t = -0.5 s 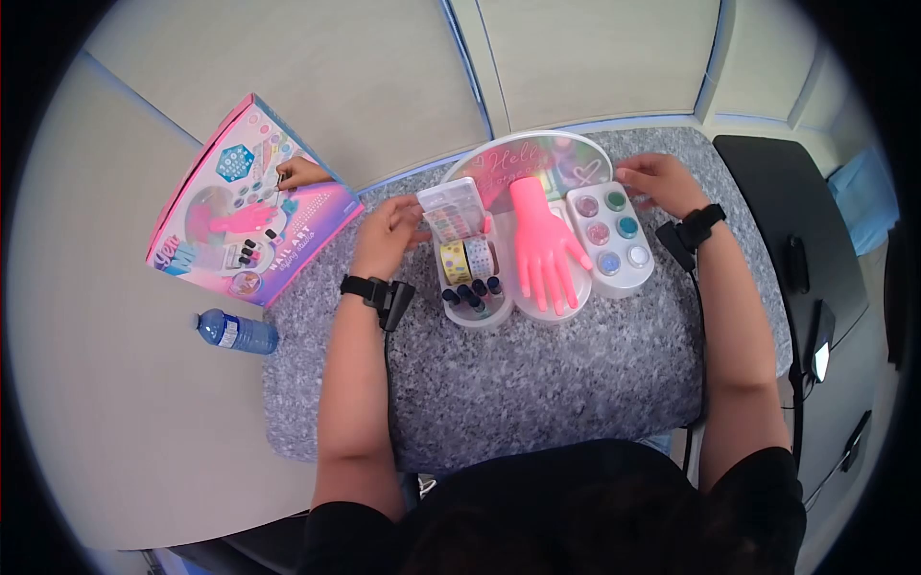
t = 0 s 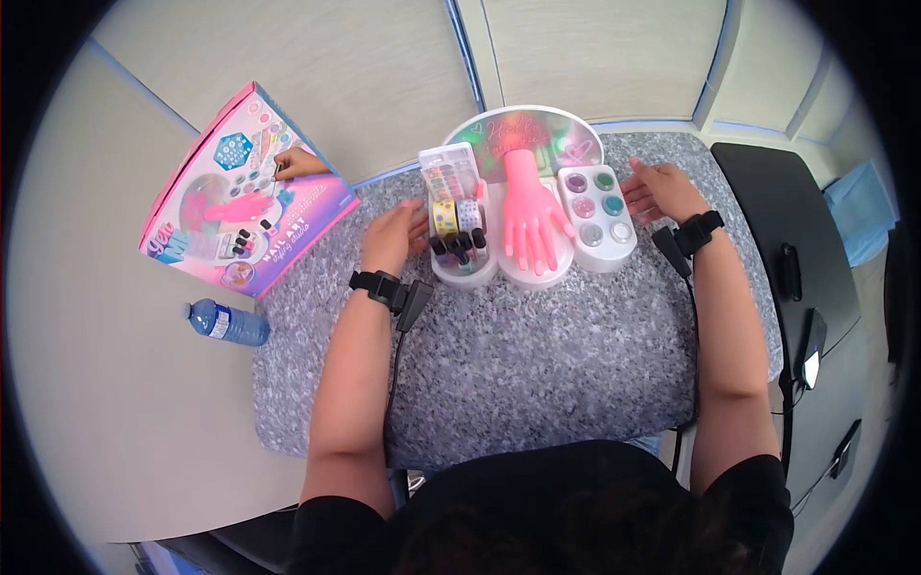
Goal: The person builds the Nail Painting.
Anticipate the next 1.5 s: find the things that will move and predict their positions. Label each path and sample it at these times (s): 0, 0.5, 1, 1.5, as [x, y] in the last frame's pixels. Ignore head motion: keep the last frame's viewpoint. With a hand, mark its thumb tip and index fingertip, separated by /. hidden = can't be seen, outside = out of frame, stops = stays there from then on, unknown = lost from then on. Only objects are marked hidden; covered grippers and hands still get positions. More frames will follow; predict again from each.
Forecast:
left hand: [406, 192]/[420, 199] [388, 204]/[408, 201] [348, 226]/[377, 231] [393, 219]/[410, 231]
right hand: [627, 152]/[622, 188] [651, 160]/[619, 177] [676, 177]/[658, 197] [634, 185]/[633, 199]

